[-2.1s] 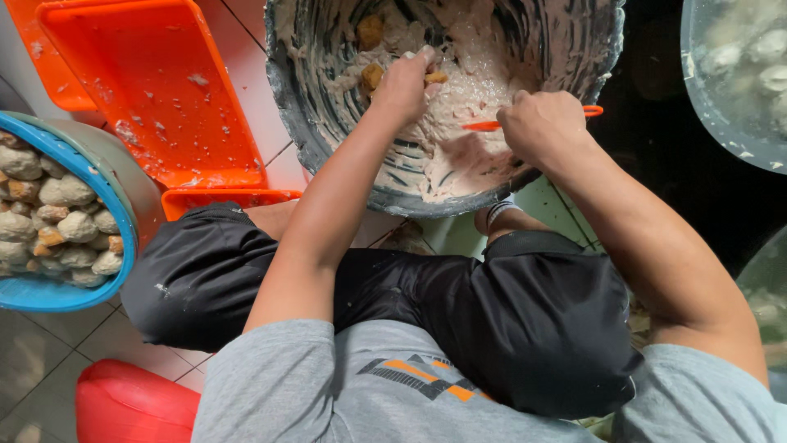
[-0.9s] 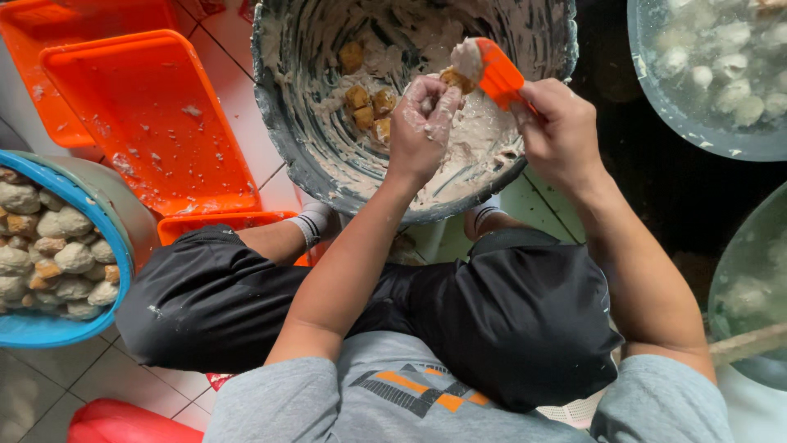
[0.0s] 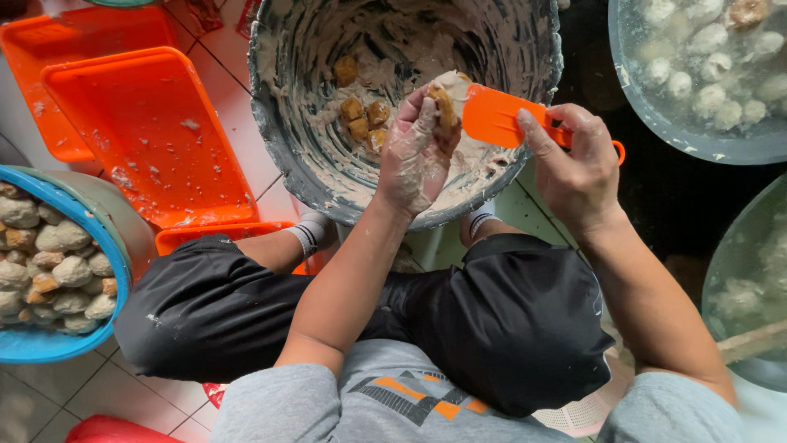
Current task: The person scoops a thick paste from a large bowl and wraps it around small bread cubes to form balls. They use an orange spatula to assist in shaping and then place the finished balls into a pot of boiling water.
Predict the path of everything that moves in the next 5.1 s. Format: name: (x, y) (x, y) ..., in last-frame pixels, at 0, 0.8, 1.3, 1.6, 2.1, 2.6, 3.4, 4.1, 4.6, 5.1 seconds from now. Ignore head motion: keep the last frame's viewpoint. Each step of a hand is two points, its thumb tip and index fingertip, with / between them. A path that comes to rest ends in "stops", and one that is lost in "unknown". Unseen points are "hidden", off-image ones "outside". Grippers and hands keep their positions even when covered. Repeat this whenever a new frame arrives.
orange spatula: (514, 122) (540, 123) (532, 108) (569, 73) (673, 67) (445, 162) (444, 178) (512, 105) (520, 126) (524, 130)
golden bread cube: (444, 105) (456, 127) (474, 123) (507, 108) hidden hidden hidden hidden hidden hidden
golden bread cube: (378, 140) (378, 140) (378, 140) (378, 140) (372, 124) (367, 128) (384, 120) (482, 97) (504, 94) (517, 127)
left hand: (426, 106)/(437, 86) (431, 113)/(452, 105) (445, 119)/(461, 114) (478, 123)/(479, 106) (387, 138)/(389, 132) (364, 126)/(360, 106) (371, 129)/(360, 111) (462, 100)/(445, 101) (446, 102)/(462, 99) (466, 129)/(465, 116)
right hand: (540, 131)/(525, 112) (582, 128)/(546, 118) (477, 150)/(504, 93) (515, 123)/(521, 101) (653, 111)/(670, 94) (462, 163)/(466, 163) (465, 185)/(452, 178) (517, 139)/(515, 121) (542, 147)/(532, 119) (564, 149)/(547, 125)

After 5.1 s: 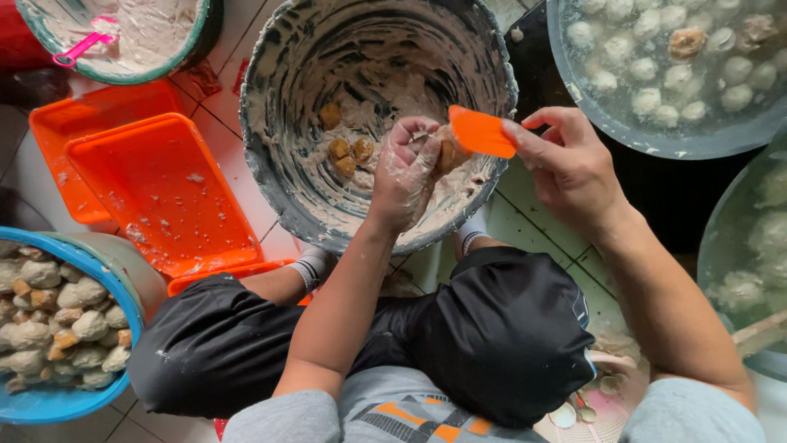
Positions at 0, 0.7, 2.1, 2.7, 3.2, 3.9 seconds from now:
orange spatula: (489, 134) (528, 117) (398, 188) (430, 121) (452, 122) (403, 178)
golden bread cube: (448, 150) (493, 133) hidden hidden hidden hidden
golden bread cube: (346, 166) (346, 166) (327, 122) (371, 117) (400, 114) (343, 112)
left hand: (433, 140)/(432, 127) (460, 126)/(470, 117) (332, 125)/(323, 107) (384, 118)/(362, 120) (381, 106)/(396, 102) (326, 111)/(330, 111)
right hand: (533, 148)/(510, 128) (473, 158)/(510, 91) (416, 191)/(411, 181) (454, 137)/(444, 125) (482, 137)/(463, 114) (431, 172)/(424, 172)

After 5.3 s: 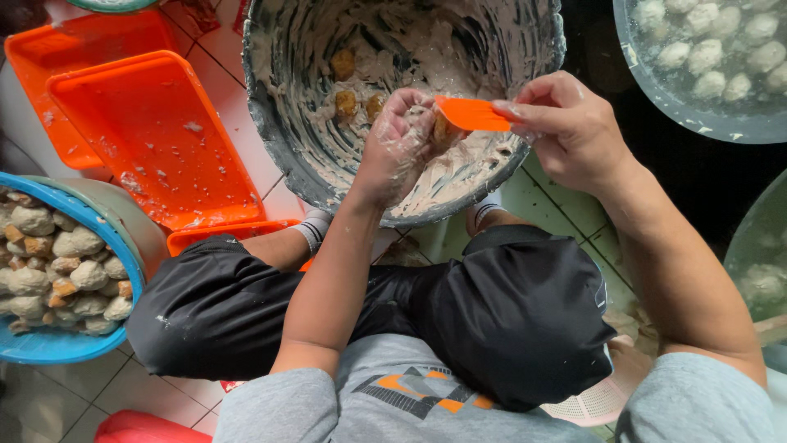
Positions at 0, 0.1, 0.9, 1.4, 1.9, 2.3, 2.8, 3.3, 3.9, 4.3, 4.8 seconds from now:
orange spatula: (480, 116) (490, 127) (474, 120) (442, 180) (476, 118) (517, 104) (563, 74) (760, 50) (456, 150) (455, 156) (434, 167)
golden bread cube: (443, 127) (440, 126) (410, 100) (390, 100) (422, 109) (446, 119) (514, 106) (722, 43) hidden hidden hidden
golden bread cube: (346, 103) (346, 103) (346, 103) (346, 103) (346, 103) (346, 103) (346, 103) (346, 103) (344, 89) (365, 85) (339, 86)
left hand: (427, 112)/(427, 102) (427, 112)/(430, 105) (417, 113)/(395, 98) (384, 105)/(377, 103) (406, 110)/(410, 112) (427, 117)/(424, 108) (492, 111)/(493, 91) (417, 129)/(406, 94) (339, 103)/(343, 100) (377, 96)/(371, 88) (375, 94)/(357, 83)
right hand: (529, 125)/(501, 109) (539, 127)/(507, 118) (510, 133)/(498, 122) (473, 174)/(459, 172) (510, 129)/(487, 116) (551, 113)/(536, 98) (516, 132)/(541, 84) (692, 63)/(748, 29) (485, 153)/(481, 148) (488, 157)/(469, 153) (454, 167)/(457, 158)

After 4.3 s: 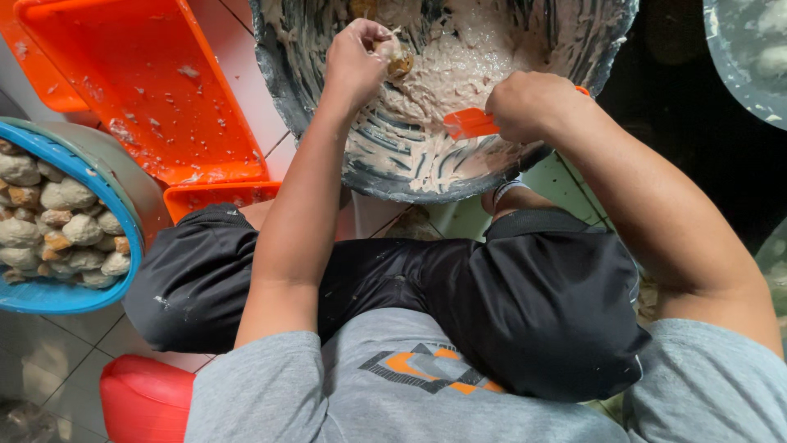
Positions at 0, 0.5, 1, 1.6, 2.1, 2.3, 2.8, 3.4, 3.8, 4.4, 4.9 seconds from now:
orange spatula: (477, 122) (451, 133) (461, 129) outside (512, 72) (517, 82) (449, 118) (466, 81) (520, 88) (555, 82) (652, 4)
golden bread cube: (384, 48) (370, 50) (377, 52) (522, 65) (481, 55) (451, 69) (398, 73) (408, 83) (438, 92) (500, 125) (593, 53)
left hand: (389, 48)/(382, 38) (387, 46)/(367, 33) (392, 57)/(389, 32) (488, 73)/(483, 58) (457, 48)/(472, 34) (422, 51)/(449, 42) (385, 67)/(392, 56) (396, 75)/(409, 55) (403, 66)/(440, 52) (467, 94)/(492, 49) (553, 43)/outside
right hand: (515, 124)/(493, 118) (475, 133)/(478, 122) (488, 131)/(475, 129) (520, 55)/(539, 21) (550, 95)/(538, 67) (552, 98)/(522, 67) (475, 123)/(476, 121) (512, 102)/(492, 87) (571, 95)/(527, 81) (613, 82)/(582, 71) (574, 70)/outside

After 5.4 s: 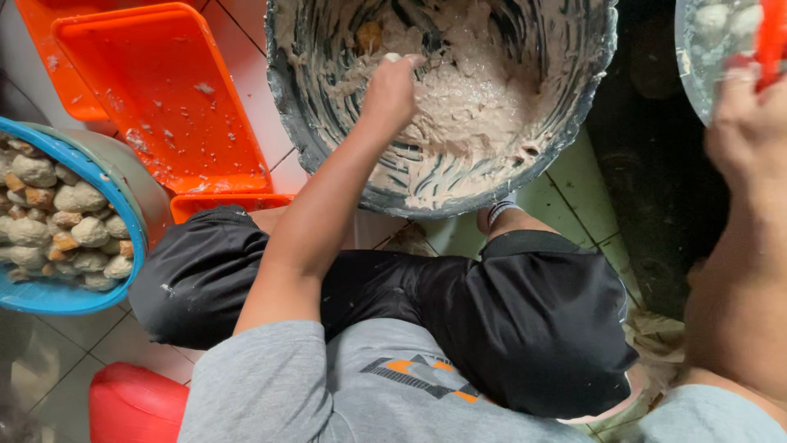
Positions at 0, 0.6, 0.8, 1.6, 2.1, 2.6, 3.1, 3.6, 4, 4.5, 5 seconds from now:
orange spatula: (770, 43) (445, 119) (438, 142) (423, 120) (426, 143) (472, 67) (516, 80) (510, 77) (531, 96) (609, 63) hidden
golden bread cube: (386, 70) (383, 68) (387, 66) (375, 44) (377, 64) (424, 75) (430, 57) (469, 98) (460, 89) (540, 81) hidden
left hand: (423, 88)/(427, 60) (386, 77)/(380, 57) (387, 63)/(373, 57) (379, 44)/(362, 47) (378, 59)/(365, 65) (408, 60)/(415, 63) (398, 56)/(415, 58) (450, 90)/(455, 69) (442, 78)/(462, 67) (508, 78)/(520, 67) (399, 61)/(402, 27)
right hand: (720, 75)/(739, 61) (469, 125)/(474, 126) (461, 154)/(464, 140) (444, 117)/(446, 119) (451, 132)/(437, 133) (499, 90)/(487, 72) (548, 92)/(525, 73) (537, 104)/(520, 80) (570, 95)/(540, 84) (527, 109)/(555, 61) unknown

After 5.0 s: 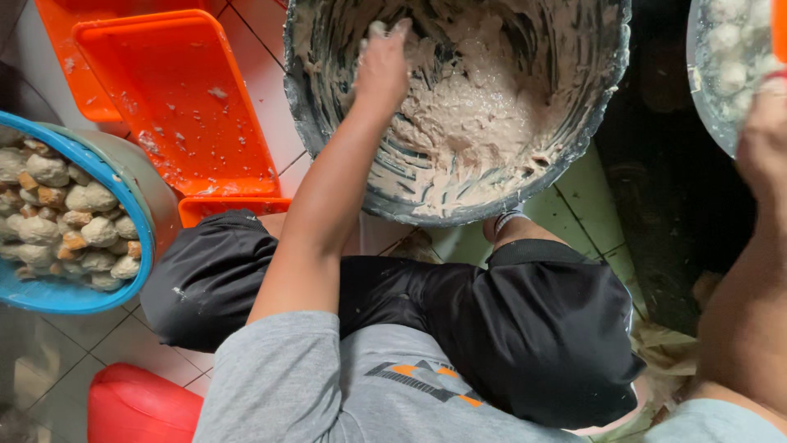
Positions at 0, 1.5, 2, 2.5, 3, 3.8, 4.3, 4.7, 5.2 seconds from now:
orange spatula: hidden (504, 51) (551, 12) (573, 11) (532, 78) (487, 111) (451, 157) (501, 107) (515, 91)
golden bread cube: hidden (434, 55) (502, 68) (509, 76) (492, 68) (442, 56) (424, 58) (429, 65) (447, 57)
left hand: (407, 63)/(411, 28) (423, 69)/(423, 36) (495, 92)/(485, 29) (494, 83)/(475, 78) (489, 67)/(472, 73) (420, 69)/(407, 63) (402, 71)/(392, 68) (406, 76)/(400, 71) (420, 71)/(431, 60)

